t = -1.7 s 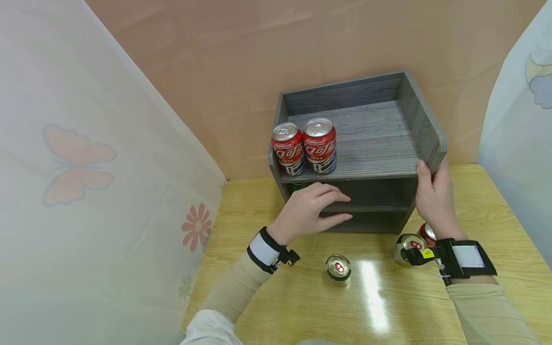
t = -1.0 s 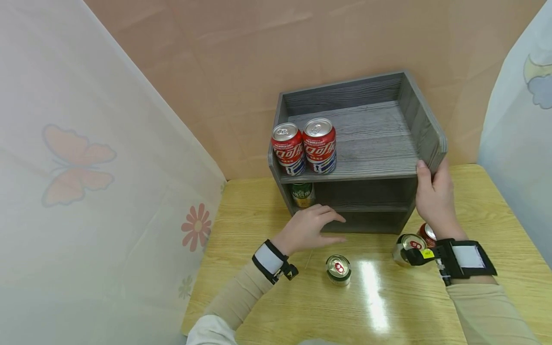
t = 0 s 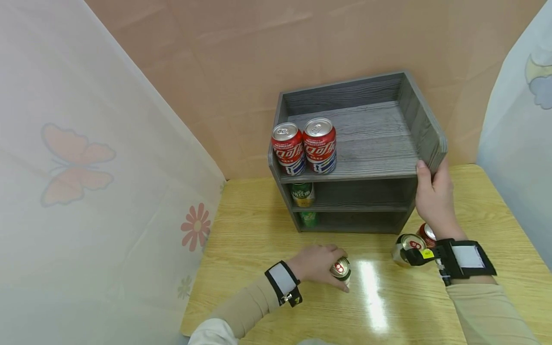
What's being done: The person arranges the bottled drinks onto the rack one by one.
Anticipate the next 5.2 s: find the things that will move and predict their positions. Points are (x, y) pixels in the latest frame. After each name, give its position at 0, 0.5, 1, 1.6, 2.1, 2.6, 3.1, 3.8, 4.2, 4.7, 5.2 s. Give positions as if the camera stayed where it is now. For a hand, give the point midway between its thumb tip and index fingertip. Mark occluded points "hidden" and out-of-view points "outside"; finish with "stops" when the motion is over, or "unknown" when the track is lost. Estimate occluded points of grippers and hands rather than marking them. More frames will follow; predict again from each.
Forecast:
green and gold drink can: (341, 269) (342, 273) (343, 272) (342, 271) (341, 257) (338, 237) (338, 220) (333, 205) (333, 201) (332, 198) (332, 193)
left hand: (354, 278) (355, 278) (353, 276) (353, 275) (352, 260) (348, 240) (347, 221) (344, 205) (344, 201) (342, 198) (338, 194)

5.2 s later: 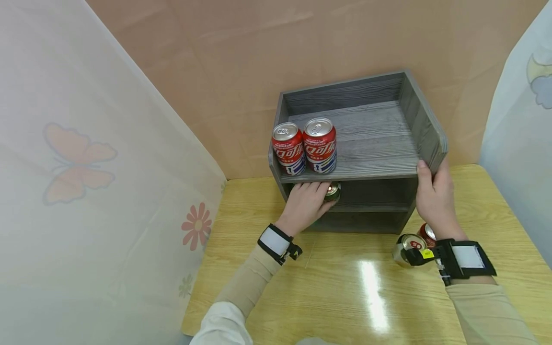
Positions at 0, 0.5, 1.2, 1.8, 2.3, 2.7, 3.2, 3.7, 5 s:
left hand: (338, 193) (337, 190) (340, 189) (336, 191) (341, 197) (325, 190) (279, 167) (286, 171) (286, 172)

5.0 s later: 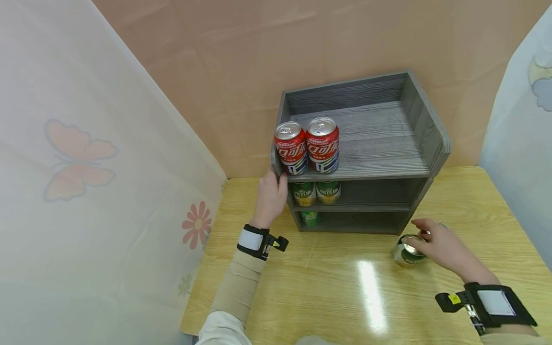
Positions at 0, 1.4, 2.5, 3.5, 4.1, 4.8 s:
green and gold drink can: (408, 251) (401, 251) (393, 241) (384, 216) (374, 207) (367, 196)
right hand: (418, 233) (405, 254) (402, 245) (396, 220) (384, 207) (377, 195)

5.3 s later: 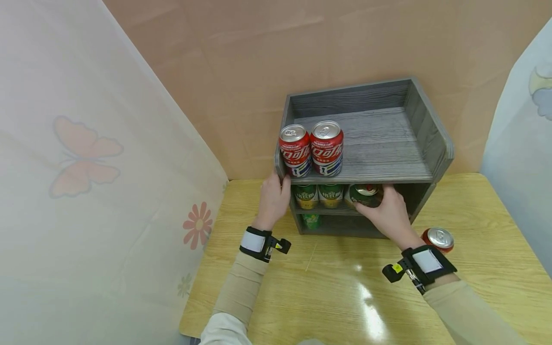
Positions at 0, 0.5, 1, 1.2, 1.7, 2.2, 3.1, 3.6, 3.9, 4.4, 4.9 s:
right hand: (370, 192) (366, 193) (367, 192) (367, 191) (394, 197) (439, 211) (445, 236) (443, 244) (443, 243) (443, 243) (444, 252)

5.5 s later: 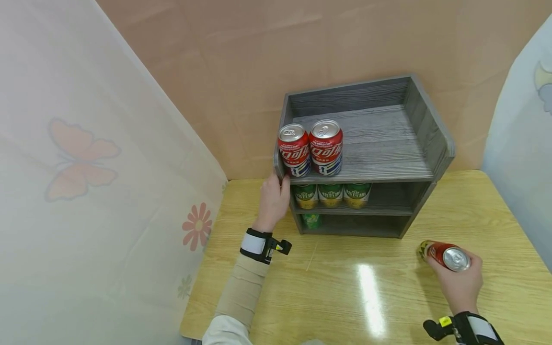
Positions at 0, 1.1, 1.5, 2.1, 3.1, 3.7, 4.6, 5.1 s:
red cola can with yellow-black base: (444, 256) (494, 190) (511, 170) (467, 136) (392, 138) (378, 150) (362, 145) (360, 145)
right hand: (454, 254) (507, 186) (517, 164) (476, 128) (400, 132) (385, 142) (370, 136) (367, 137)

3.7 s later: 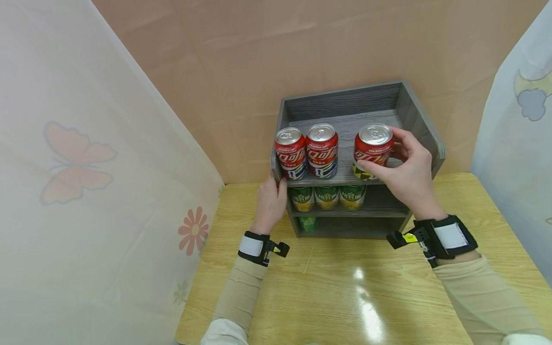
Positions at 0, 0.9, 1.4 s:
red cola can with yellow-black base: (373, 151) (357, 147) (355, 147)
right hand: (379, 144) (364, 139) (362, 140)

